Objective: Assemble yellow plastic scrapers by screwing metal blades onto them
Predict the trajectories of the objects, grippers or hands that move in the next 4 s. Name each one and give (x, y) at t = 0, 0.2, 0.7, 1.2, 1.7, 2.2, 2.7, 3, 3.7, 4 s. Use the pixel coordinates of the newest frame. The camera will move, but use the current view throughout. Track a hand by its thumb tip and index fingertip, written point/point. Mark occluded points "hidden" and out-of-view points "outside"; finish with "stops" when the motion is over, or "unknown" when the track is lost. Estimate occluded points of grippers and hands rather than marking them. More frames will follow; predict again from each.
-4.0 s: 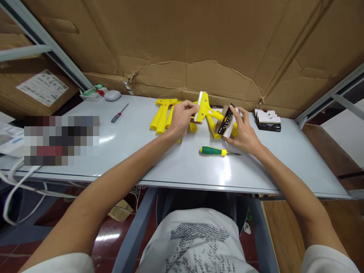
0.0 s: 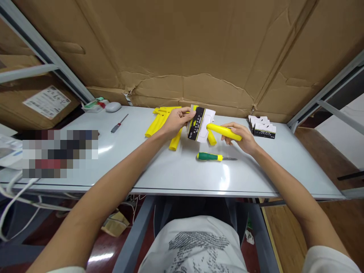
yellow plastic scraper: (214, 128) (218, 139) (216, 146) (195, 123) (194, 114) (184, 106) (168, 97) (164, 103) (162, 117) (168, 116)
black and white packaging card: (201, 124) (205, 132) (207, 142) (222, 134) (232, 129) (264, 120) (266, 128) (267, 132) stops
left hand: (200, 115)/(195, 118) (207, 121)/(202, 125) (210, 123)/(204, 127) (188, 105)/(186, 110) (178, 101)/(178, 107) (165, 96)/(166, 103) (156, 93)/(154, 99) (155, 96)/(155, 95) (169, 101)/(160, 98) (175, 115)/(166, 99)
right hand: (229, 130)/(223, 131) (228, 133)/(219, 126) (221, 139)/(221, 140) (232, 133)/(230, 133) (232, 128)/(232, 130) (261, 113)/(277, 94) (265, 123)/(261, 119) (275, 119)/(271, 112) (226, 135)/(220, 133) (215, 142)/(214, 140)

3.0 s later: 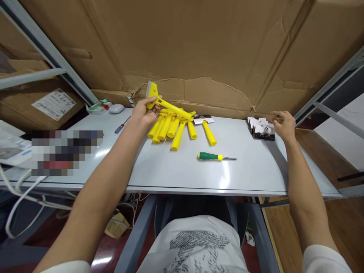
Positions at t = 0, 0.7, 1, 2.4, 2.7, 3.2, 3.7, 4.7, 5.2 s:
yellow plastic scraper: (166, 105) (163, 119) (169, 117) hidden hidden hidden hidden hidden hidden
yellow plastic scraper: (208, 131) (208, 131) (210, 130) (222, 131) (222, 135) (200, 113) (175, 102) hidden hidden
black and white packaging card: (204, 120) (204, 120) (204, 120) (213, 131) (213, 134) (228, 125) (265, 114) (263, 133) (263, 133)
left hand: (157, 99)/(157, 97) (171, 103)/(161, 100) (176, 116)/(167, 101) (214, 128)/(207, 127) (214, 129)/(207, 131) (180, 108)/(181, 108) (154, 100)/(154, 102) (166, 101)/(158, 105) (182, 117)/(172, 118)
right hand: (273, 120)/(269, 114) (225, 136)/(219, 134) (215, 142)/(214, 141) (212, 147)/(221, 116) (212, 150)/(220, 115) (222, 141)/(229, 114) (262, 113)/(271, 99) (187, 118)/(190, 121) unknown

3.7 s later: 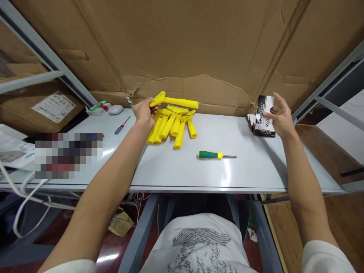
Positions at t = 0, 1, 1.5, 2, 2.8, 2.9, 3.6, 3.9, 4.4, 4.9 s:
black and white packaging card: (265, 110) (263, 130) stops
bunch of yellow plastic scrapers: (171, 125) (168, 123) (172, 125) (170, 118) (174, 113) (174, 112) (178, 110) (179, 116) (191, 115) (209, 124)
left hand: (153, 99)/(153, 101) (165, 100)/(157, 105) (181, 116)/(171, 117) (182, 113)/(176, 111) (186, 113)/(178, 104) (185, 113)/(178, 103) (190, 117)/(181, 104) (193, 128)/(183, 117) (202, 110)/(195, 109) (206, 112)/(205, 116)
right hand: (262, 109)/(271, 94) (186, 117)/(189, 120) unknown

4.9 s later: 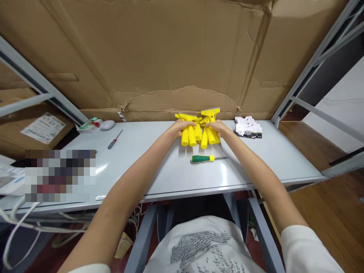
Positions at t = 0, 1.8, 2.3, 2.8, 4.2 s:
left hand: (196, 118)/(195, 122) (202, 117)/(197, 117) (195, 119)/(192, 120) (189, 127)/(186, 124) (202, 127)/(200, 122)
right hand: (203, 120)/(204, 123) (208, 122)/(210, 125) (207, 126)/(210, 126) unknown

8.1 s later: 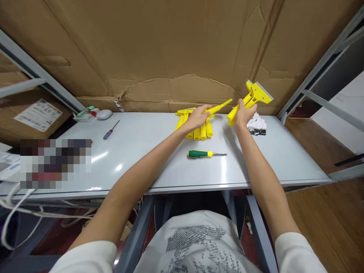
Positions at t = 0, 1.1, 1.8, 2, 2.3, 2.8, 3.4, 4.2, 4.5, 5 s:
left hand: (207, 112)/(211, 107) (201, 142)/(202, 121) (195, 143)/(192, 113) (192, 143)/(188, 114) (196, 142)/(193, 118) (200, 139)/(195, 116) (198, 121)/(197, 113) (196, 113)/(197, 110) unknown

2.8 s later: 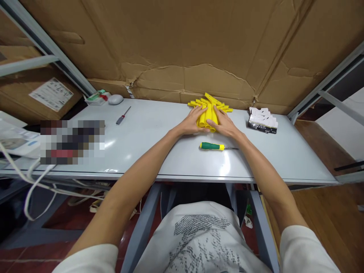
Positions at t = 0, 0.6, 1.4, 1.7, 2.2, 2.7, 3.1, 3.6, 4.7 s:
left hand: (211, 132)/(206, 109) (211, 113)/(208, 106) (208, 105)/(208, 103) unknown
right hand: (205, 121)/(211, 107) (212, 112)/(214, 105) (212, 110)/(213, 105) (206, 115)/(212, 106) (207, 114)/(214, 108) (208, 113)/(213, 104) (208, 115)/(213, 105) (213, 113)/(213, 107) (206, 106)/(205, 107)

